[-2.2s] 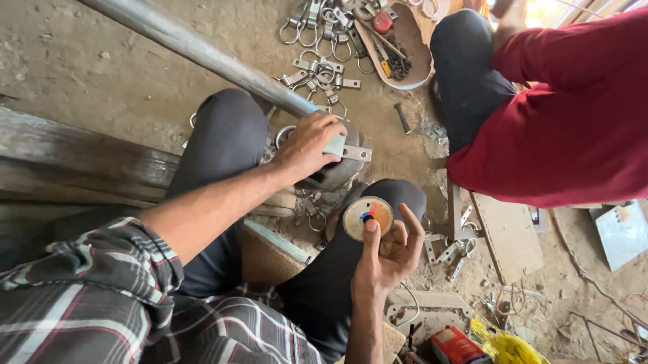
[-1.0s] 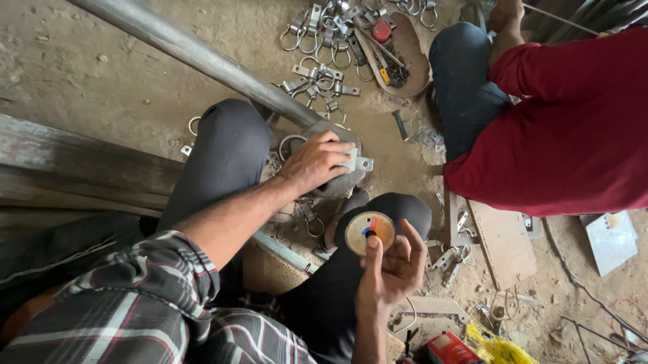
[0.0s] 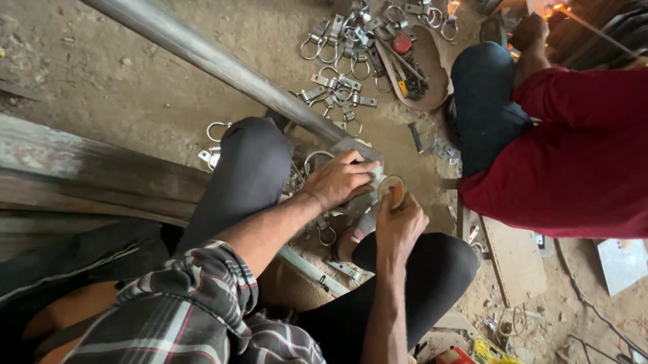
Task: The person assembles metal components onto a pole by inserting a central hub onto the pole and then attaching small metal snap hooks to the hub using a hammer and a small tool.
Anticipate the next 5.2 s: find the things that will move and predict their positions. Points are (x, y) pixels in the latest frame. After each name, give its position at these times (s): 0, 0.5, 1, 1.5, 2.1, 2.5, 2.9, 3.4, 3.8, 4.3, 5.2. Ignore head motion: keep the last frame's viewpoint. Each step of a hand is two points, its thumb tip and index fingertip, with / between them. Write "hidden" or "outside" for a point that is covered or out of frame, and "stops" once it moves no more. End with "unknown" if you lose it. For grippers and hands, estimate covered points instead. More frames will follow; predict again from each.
round abrasive disc with orange label: (392, 191) (389, 191) (389, 190) (395, 185) (400, 170) (394, 175) (419, 207) (390, 251) (391, 258) (383, 258) (389, 246)
right hand: (389, 191)/(391, 200) (385, 189)/(389, 198) (385, 189)/(389, 197) (389, 183)/(393, 191) (393, 174)/(404, 172) (392, 180)/(402, 178) (413, 207)/(415, 217) (390, 247)/(392, 252) (388, 256)/(391, 253) (381, 257)/(382, 258) (389, 246)/(405, 236)

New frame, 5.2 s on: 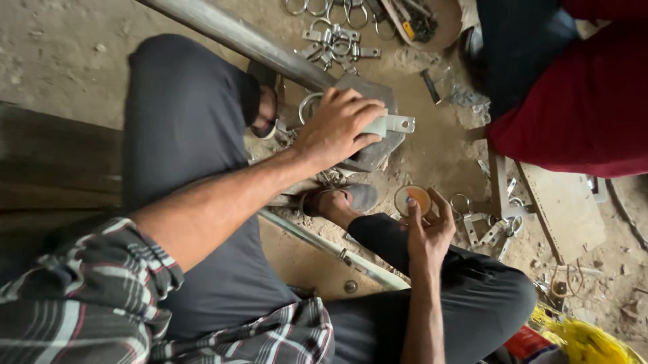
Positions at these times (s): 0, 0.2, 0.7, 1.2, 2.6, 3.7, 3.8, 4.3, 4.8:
round abrasive disc with orange label: (412, 201) (407, 194) (413, 194) (414, 191) (412, 110) (408, 104) (408, 106) (408, 113) (413, 212)
small grey-green square plate: (374, 122) (384, 117) (383, 117) (385, 120) (386, 122) (387, 119) (386, 118) (385, 117) (380, 113)
left hand: (379, 141)/(382, 110) (385, 137)/(385, 118) (384, 137)/(384, 120) (387, 138)/(387, 121) (386, 137)/(383, 128) (377, 130)/(380, 126) (369, 122)/(380, 120) (380, 129)/(384, 119) (385, 131)/(380, 124)
right hand: (412, 200)/(430, 188) (406, 194)/(422, 181) (412, 193)/(427, 183) (407, 193)/(416, 186) (404, 116)/(426, 98) (404, 111)/(422, 94) (402, 113)/(416, 98) (399, 117)/(419, 97) (402, 216)/(415, 208)

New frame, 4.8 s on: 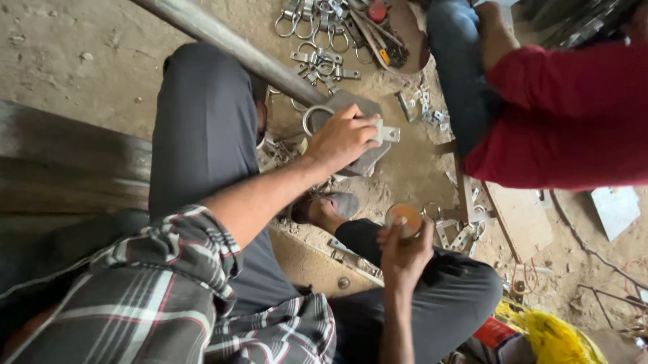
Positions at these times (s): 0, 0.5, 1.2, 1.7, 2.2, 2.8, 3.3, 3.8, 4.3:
round abrasive disc with orange label: (403, 220) (404, 232) (402, 220) (374, 218) (382, 215) (380, 218) (382, 216) (330, 271) (319, 262)
small grey-green square plate: (374, 130) (373, 128) (372, 124) (369, 121) (371, 175) (320, 277) (312, 259) (310, 229) (324, 235)
left hand: (378, 147)/(373, 140) (378, 142)/(375, 125) (374, 140)/(375, 124) (374, 136)/(373, 119) (371, 197)/(377, 171) (307, 292)/(334, 272) (303, 269)/(326, 247) (311, 231)/(314, 222) (307, 190)/(314, 197)
right hand: (394, 224)/(405, 216) (401, 231)/(402, 230) (400, 222)/(406, 219) (374, 218)/(383, 207) (388, 213)/(392, 205) (385, 215)/(389, 207) (388, 215)/(391, 206) (336, 267)/(337, 248) (325, 238)/(329, 230)

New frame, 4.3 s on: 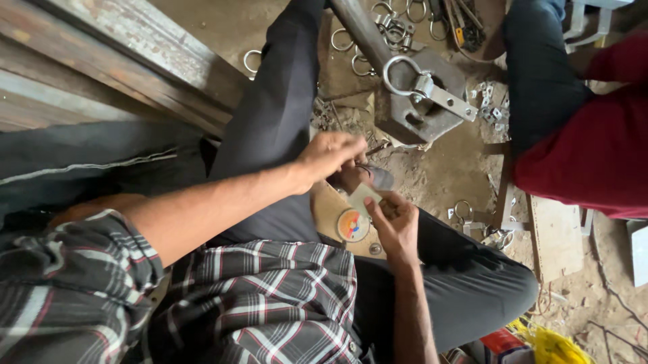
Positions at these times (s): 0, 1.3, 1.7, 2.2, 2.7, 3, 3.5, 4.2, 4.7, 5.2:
small grey-green square plate: (364, 198) (347, 201) (347, 201) (348, 205) (353, 200) (362, 195) (350, 201) (352, 199) (352, 198) (356, 204)
left hand: (362, 146)/(366, 157) (335, 113)/(354, 132) stops
right hand: (365, 201)/(370, 195) (350, 205)/(349, 197) (347, 206)/(347, 198) (348, 211)/(345, 203) (356, 202)/(357, 193) (362, 198)/(366, 190) (354, 204)/(354, 196) (362, 203)/(362, 194) (354, 205)/(353, 198) (360, 205)/(361, 197)

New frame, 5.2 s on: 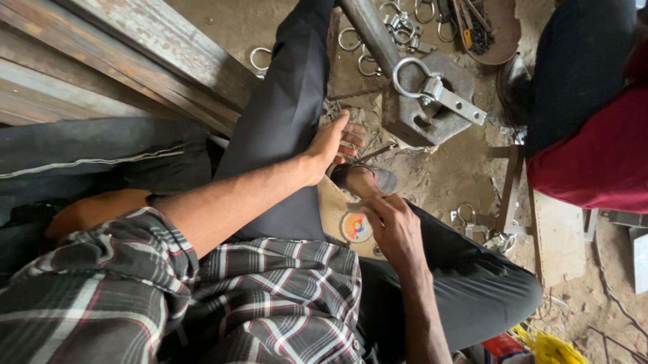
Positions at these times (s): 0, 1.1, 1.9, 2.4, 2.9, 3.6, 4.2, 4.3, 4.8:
small grey-green square plate: (360, 207) (375, 200) (344, 197) (335, 200) (407, 194) (457, 206) (462, 207) (461, 204) (406, 189)
left hand: (345, 113)/(363, 134) (347, 115)/(364, 134) (347, 114)/(364, 134) (345, 114)/(362, 135) (349, 114)/(365, 134) (462, 123)/(460, 107) (456, 126)/(460, 122) (462, 125)/(468, 117) (408, 209)/(427, 173)
right hand: (365, 209)/(366, 201) (375, 201)/(376, 189) (346, 204)/(343, 196) (343, 210)/(333, 198) (404, 198)/(411, 187) (455, 204)/(462, 199) (463, 207)/(470, 201) (460, 210)/(467, 202) (413, 200)/(419, 189)

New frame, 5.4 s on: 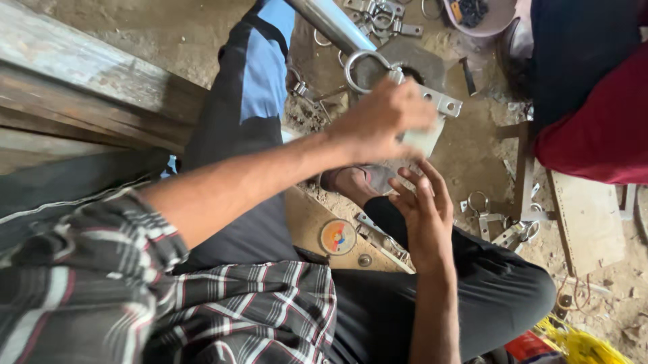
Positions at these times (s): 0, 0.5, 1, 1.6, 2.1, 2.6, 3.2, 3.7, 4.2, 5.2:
round abrasive disc with orange label: (337, 237) (337, 237) (337, 237) (337, 237) (397, 201) (461, 113) (457, 111) (461, 94) (458, 108) (470, 89)
small grey-green square plate: (422, 138) (430, 92) (426, 95) (427, 98) (432, 98) (433, 97) (431, 95) (429, 97) (433, 93) (438, 90)
left hand: (421, 156)/(427, 135) (431, 114)/(431, 97) (424, 116)/(428, 99) (426, 117)/(428, 103) (432, 116)/(436, 102) (424, 110)/(429, 101) (419, 106)/(429, 98) (413, 103)/(433, 90) (411, 97)/(431, 98) (414, 95)/(432, 91)
right hand: (419, 184)/(416, 165) (398, 186)/(401, 173) (390, 194)/(390, 183) (340, 232)/(349, 214) (399, 197)/(396, 190) (460, 109)/(481, 106) (454, 106)/(477, 97) (459, 92)/(480, 83) (455, 97)/(475, 90) (464, 81)/(483, 76)

